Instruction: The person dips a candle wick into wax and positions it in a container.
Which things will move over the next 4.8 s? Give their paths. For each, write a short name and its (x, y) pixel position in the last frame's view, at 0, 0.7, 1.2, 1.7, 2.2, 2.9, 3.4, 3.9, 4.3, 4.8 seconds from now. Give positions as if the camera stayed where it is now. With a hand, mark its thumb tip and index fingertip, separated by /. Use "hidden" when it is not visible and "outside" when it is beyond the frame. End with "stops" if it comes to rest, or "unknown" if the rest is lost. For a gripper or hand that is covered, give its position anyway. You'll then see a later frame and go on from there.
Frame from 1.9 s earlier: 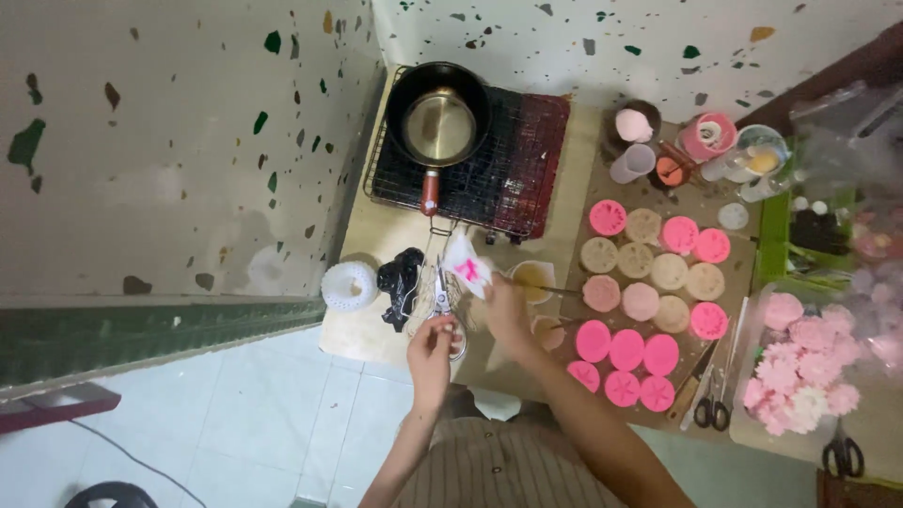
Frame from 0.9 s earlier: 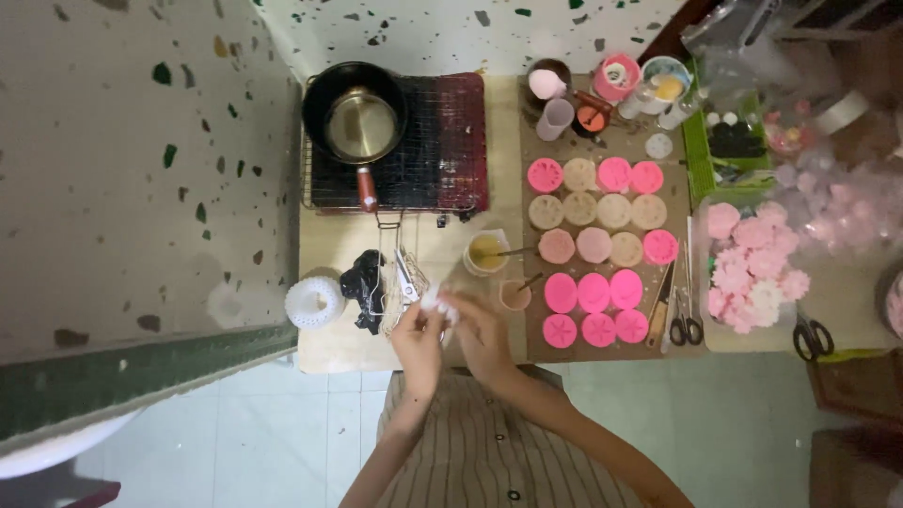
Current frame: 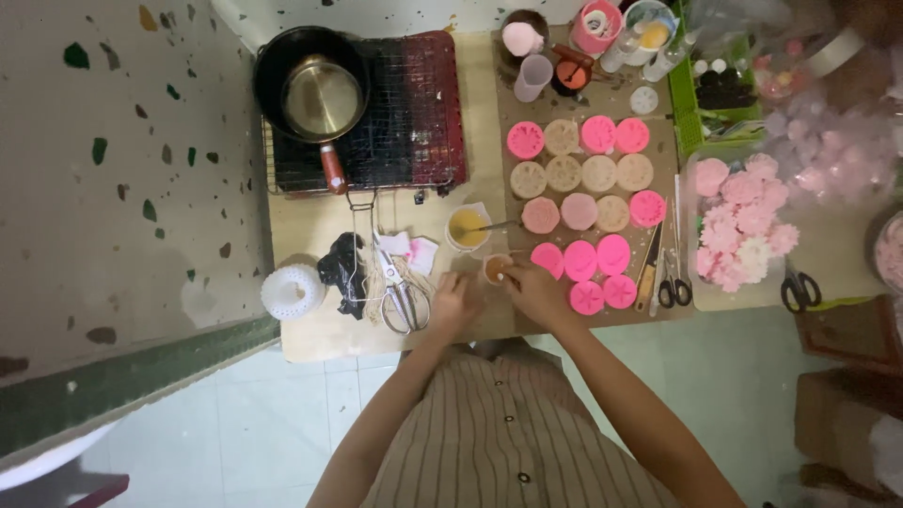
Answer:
small plastic cup of orange-pink wax: (497, 268) (510, 258) (584, 254) (709, 285) (731, 290) (752, 287) outside outside outside outside
left hand: (474, 300)/(470, 274) (502, 273)/(498, 258) (556, 258)/(539, 227) (586, 256)/(571, 218) (584, 259)/(568, 219) (590, 258)/(576, 217) (660, 296)/(673, 252) (736, 363)/(756, 312) (745, 376)/(772, 333) (760, 392)/(787, 347)
right hand: (505, 281)/(501, 269) (504, 286)/(501, 278) (548, 257)/(537, 244) (592, 246)/(574, 224) (583, 254)/(565, 243) (596, 245)/(578, 225) (666, 275)/(665, 262) (780, 353)/(781, 326) (797, 384)/(801, 382) (818, 401)/(814, 400)

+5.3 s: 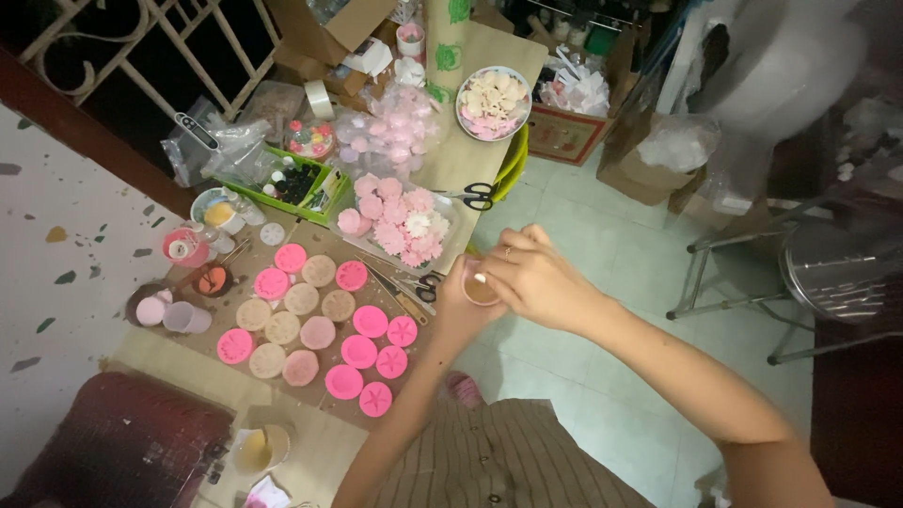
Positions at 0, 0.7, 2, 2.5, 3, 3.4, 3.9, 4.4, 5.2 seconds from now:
small plastic cup of orange-pink wax: (481, 284) (478, 283) (461, 271) (453, 264) (453, 266) (454, 272) (455, 289) (452, 288) (462, 290)
thin metal stirring stick: hidden hidden (467, 250) (467, 250) (467, 250) (467, 250) (464, 285) hidden hidden
left hand: (512, 294)/(484, 265) (512, 293)/(487, 261) (484, 285)/(461, 251) (475, 274)/(450, 242) (475, 276)/(449, 245) (479, 284)/(453, 250) (483, 305)/(457, 268) (484, 303)/(455, 268) (494, 301)/(464, 266)

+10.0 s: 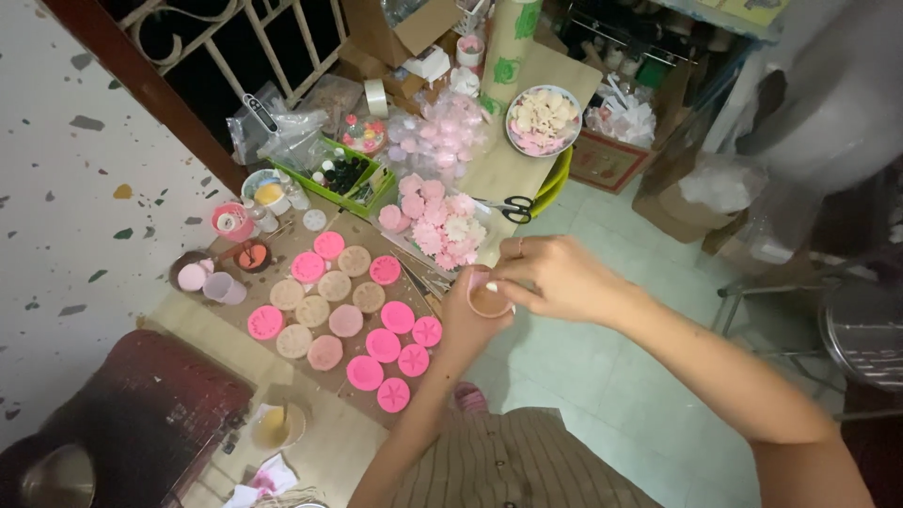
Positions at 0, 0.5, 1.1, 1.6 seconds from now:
small plastic cup of orange-pink wax: (490, 295) (486, 293) (481, 294) (464, 297)
thin metal stirring stick: (494, 286) (497, 295) (489, 294) (464, 292)
left hand: (513, 308)/(491, 272) (512, 307)/(489, 273) (507, 310)/(484, 276) (491, 308)/(466, 275)
right hand: (503, 294)/(499, 288) (504, 298)/(501, 291) (498, 299)/(491, 295) (475, 301)/(467, 294)

